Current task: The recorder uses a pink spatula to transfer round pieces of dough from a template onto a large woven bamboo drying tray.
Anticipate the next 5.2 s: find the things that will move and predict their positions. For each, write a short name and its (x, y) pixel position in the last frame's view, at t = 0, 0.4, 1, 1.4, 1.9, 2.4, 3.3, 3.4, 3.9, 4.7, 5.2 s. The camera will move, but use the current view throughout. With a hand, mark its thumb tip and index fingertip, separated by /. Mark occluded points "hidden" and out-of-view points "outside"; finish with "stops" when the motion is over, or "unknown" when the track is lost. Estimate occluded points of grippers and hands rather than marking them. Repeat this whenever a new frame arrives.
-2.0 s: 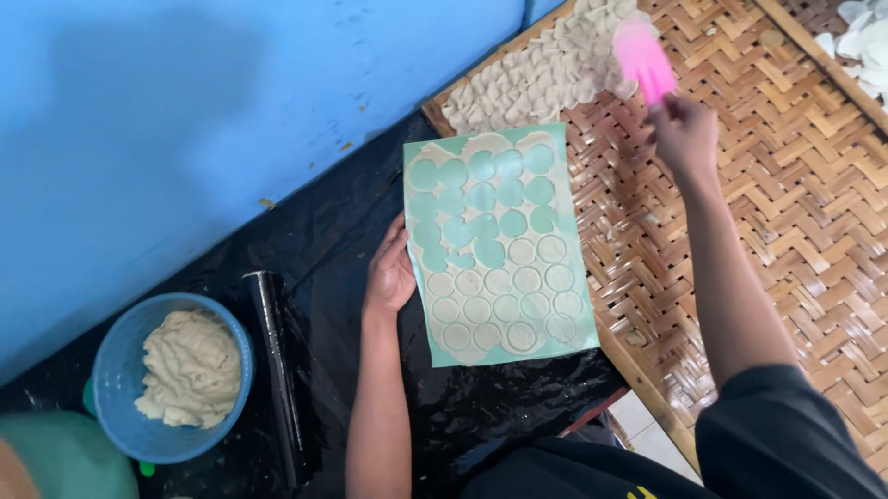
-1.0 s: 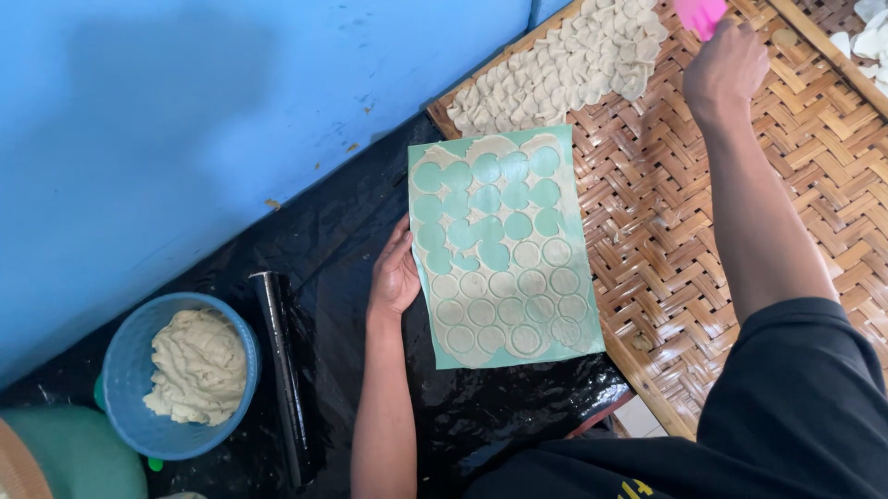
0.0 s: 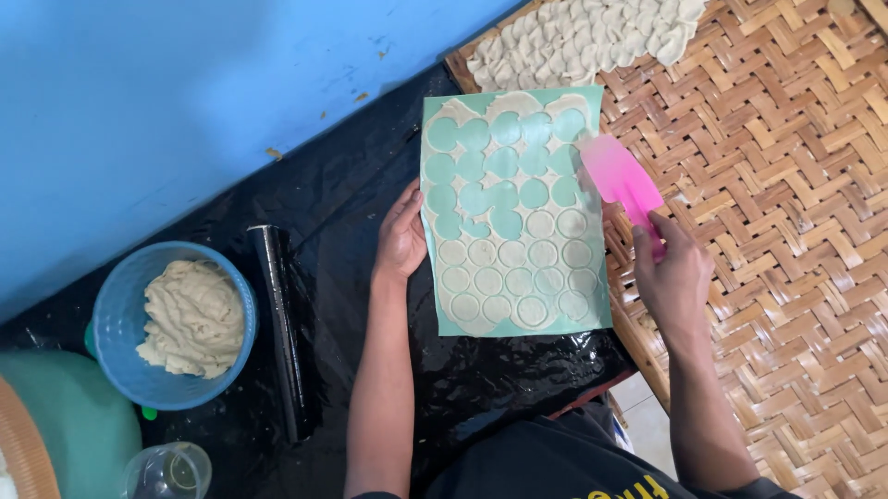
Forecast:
pink spatula: (627, 184) (640, 210) (627, 223) (624, 220) (610, 219) (685, 127) outside outside (631, 137) (590, 217) (577, 216)
green template sheet with dough: (513, 213) (509, 208) (496, 191) (496, 191) (496, 193) (500, 191) stops
round dough piece: (572, 223) (570, 218) (557, 197) (559, 198) (561, 199) (652, 87) hidden hidden hidden hidden hidden
round dough piece: (541, 225) (539, 219) (525, 202) stops
round dough piece: (542, 254) (541, 250) (532, 231) stops
round dough piece: (577, 254) (575, 249) (566, 227) (567, 228) (568, 231) (570, 228) (569, 226) (569, 227) (569, 226) hidden hidden
round dough piece: (512, 254) (510, 251) (501, 237) stops
round dough piece: (481, 254) (479, 250) (471, 239) stops
round dough piece: (583, 280) (582, 276) (576, 253) stops
round dough piece: (549, 280) (548, 277) (543, 259) stops
left hand: (417, 195)/(432, 173) (415, 192)/(425, 173) (398, 188)/(408, 168) stops
right hand: (640, 229)/(652, 216) (657, 251)/(669, 236) (646, 262)/(656, 248) (644, 259)/(654, 247) (633, 259)/(645, 248) (700, 176)/(692, 171) (774, 10)/(782, 2) (780, 12)/outside (663, 175)/(664, 164) (614, 249)/(621, 234) (616, 255)/(605, 245)

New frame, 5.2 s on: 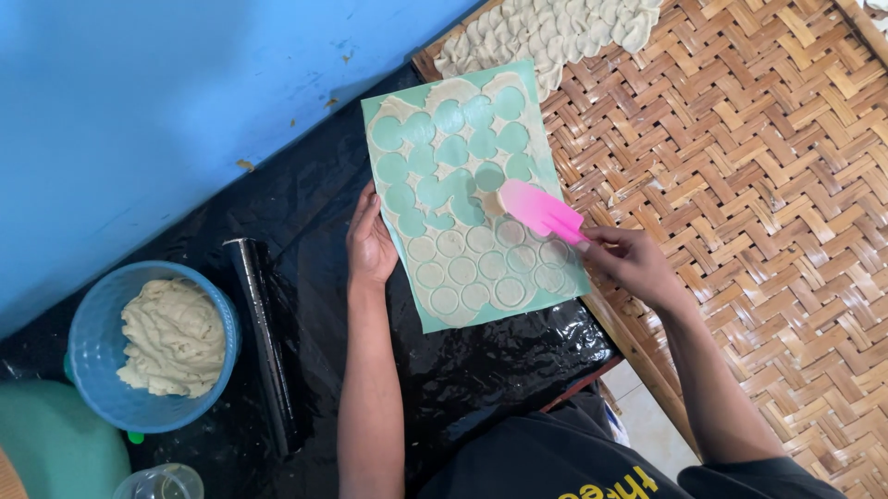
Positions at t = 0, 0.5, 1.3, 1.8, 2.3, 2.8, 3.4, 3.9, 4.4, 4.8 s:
pink spatula: (545, 213) (646, 110) outside outside (571, 219) (563, 230) (550, 243) (686, 59) (711, 0) (730, 1)
round dough piece: (494, 202) (603, 78) hidden hidden hidden hidden hidden hidden hidden hidden
round dough piece: (511, 233) (512, 230) (511, 231) (510, 233) (508, 230) (507, 230) (501, 237) (648, 22) hidden hidden
right hand: (586, 250)/(575, 240) (669, 157)/(657, 155) (712, 13)/(707, 22) (732, 43)/(739, 37) (603, 252)/(610, 236) (596, 262)/(602, 246) (593, 271)/(591, 259) (694, 103)/(685, 109) (712, 31)/(704, 42) (740, 50)/(748, 28)

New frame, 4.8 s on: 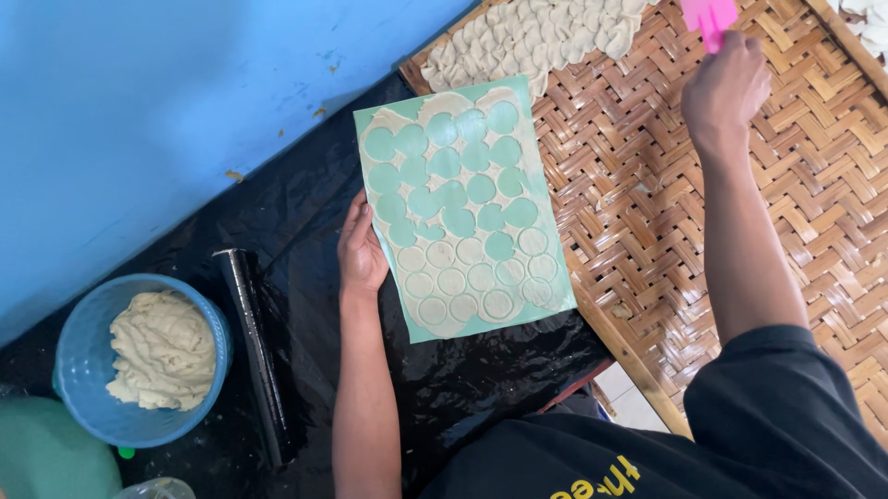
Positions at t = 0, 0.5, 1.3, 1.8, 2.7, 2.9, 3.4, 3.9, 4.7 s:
pink spatula: (710, 15) (598, 168) (581, 218) (564, 215) (686, 28) (695, 25) (543, 212) (522, 230) (536, 202)
green template sheet with dough: (463, 211) (448, 186) (450, 188) (452, 188) (452, 186) (454, 187) (451, 185) (449, 187) (457, 190)
round dough piece: (533, 241) (525, 212) (524, 209) (519, 201) outside (655, 3) hidden hidden hidden
round dough piece: (470, 251) (465, 233) (465, 232) (465, 231) (465, 227) (466, 227) (465, 228) (464, 230) (486, 189)
round dough piece: (440, 255) (436, 242) stops
round dough piece: (542, 266) (538, 236) (540, 233) (540, 234) (541, 228) (542, 229) hidden hidden hidden
round dough piece: (511, 273) (509, 248) (509, 244) (509, 245) (510, 239) (511, 240) (508, 242) stops
left hand: (366, 208)/(374, 185) (354, 208)/(358, 186) stops
right hand: (721, 62)/(728, 41) (623, 213)/(630, 197) (603, 256)/(613, 241) (601, 256)/(594, 252) (686, 65)/(689, 67) (702, 77)/(710, 58) (584, 237)/(585, 224) (554, 260)/(557, 244) (574, 241)/(566, 235)

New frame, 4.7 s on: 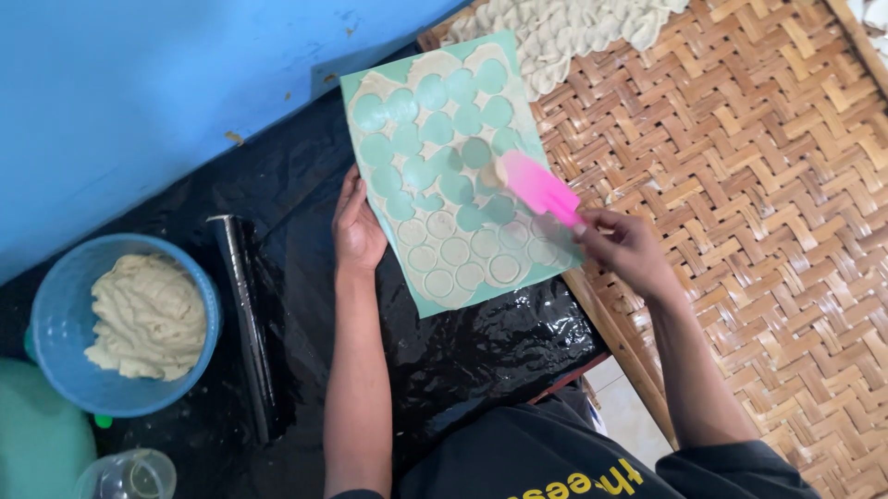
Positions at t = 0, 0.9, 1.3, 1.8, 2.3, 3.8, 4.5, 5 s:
pink spatula: (542, 190) (700, 47) (709, 43) (624, 154) (503, 231) (627, 120) (698, 64) (680, 109)
green template sheet with dough: (463, 173) (461, 176) (459, 174) (470, 185) (459, 179) (536, 151) (536, 142) (443, 187)
round dough piece: (494, 173) (670, 7) (664, 8) hidden hidden hidden hidden hidden
round dough piece: (441, 225) (443, 225) (440, 222) (450, 232) (444, 233) (592, 87) (666, 24) (662, 22)
left hand: (359, 182)/(364, 160) (360, 183)/(366, 159) (357, 182)/(364, 158) (361, 184)/(387, 168) (355, 185)/(377, 167) (363, 185)/(387, 166) stops
right hand: (579, 232)/(571, 226) (699, 85)/(704, 83) (713, 97)/(722, 81) (631, 202)/(641, 188) (537, 263)/(540, 245) (639, 175)/(633, 167) (698, 104)/(706, 101) (686, 157)/(696, 145)

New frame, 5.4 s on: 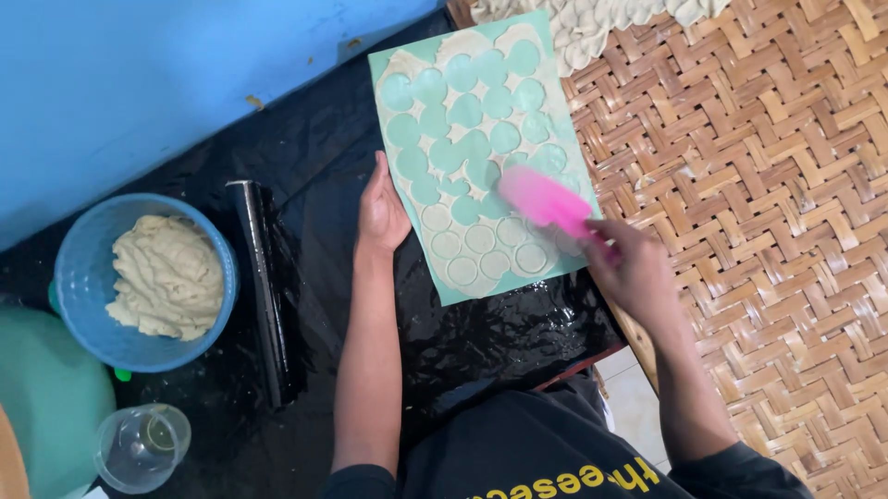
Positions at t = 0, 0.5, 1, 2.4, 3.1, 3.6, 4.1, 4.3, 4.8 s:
pink spatula: (551, 204) (489, 220) (492, 219) (705, 85) (718, 62) (659, 146) (611, 181) (603, 213) (609, 213)
green template sheet with dough: (487, 158) (485, 158) (485, 159) (493, 163) (491, 164) (488, 163) (453, 152) (441, 143) (438, 144)
round dough piece: (437, 218) (432, 218) (433, 218) (689, 38) (678, 21) stops
round dough piece: (576, 219) (570, 217) (572, 218) (576, 219) (576, 220) (571, 220) (553, 201) (545, 192) (545, 190)
round dough piece: hidden hidden hidden (543, 226) (543, 227) (538, 229) (521, 212) (514, 205) (515, 203)
left hand: (377, 152)/(412, 136) (374, 155)/(408, 138) (375, 155)/(409, 138) (384, 152)/(419, 134) (384, 152)/(418, 135) (386, 159)/(410, 140) (355, 162)/(383, 139) (346, 164)/(372, 141) (344, 166)/(368, 141)
right hand: (587, 237)/(593, 221) (522, 251)/(526, 235) (526, 250)/(530, 234) (704, 133)/(704, 130) (719, 109)/(733, 98) (648, 198)/(664, 191) (622, 234)/(635, 221) (624, 251)/(635, 240) (627, 249)/(639, 239)

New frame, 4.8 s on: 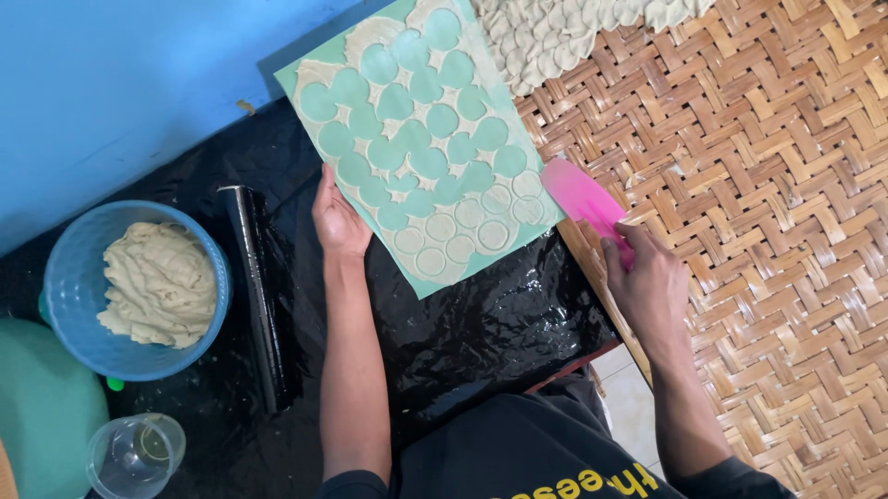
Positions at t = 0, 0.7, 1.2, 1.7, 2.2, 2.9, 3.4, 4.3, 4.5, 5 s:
pink spatula: (588, 204) (569, 197) (706, 90) outside outside outside (587, 209) (588, 209) (581, 208) (591, 177)
green template sheet with dough: (416, 143) (424, 142) (431, 135) (468, 135) (474, 152) (469, 137) (464, 138) (464, 139) (464, 140) (469, 145)
round dough piece: (526, 184) (525, 183) (676, 51) outside outside hidden hidden hidden hidden hidden
round dough piece: (497, 198) (498, 201) (499, 198) (524, 202) (523, 214) (523, 202) (528, 204) (528, 205) (527, 204) (542, 165)
left hand: (323, 168)/(347, 142) (326, 167)/(349, 140) (331, 162)/(354, 138) (364, 142)/(388, 120) (370, 142)/(397, 125) (362, 144)/(385, 123) (361, 148)/(385, 124) (357, 152)/(384, 128) (358, 152)/(385, 129) (364, 152)/(387, 127)
right hand: (607, 240)/(619, 229) (603, 238)/(598, 232) (704, 141)/(695, 144) outside outside (706, 10)/outside (617, 247)/(625, 232) (617, 246)/(627, 229) (612, 245)/(618, 228) (631, 224)/(623, 210)

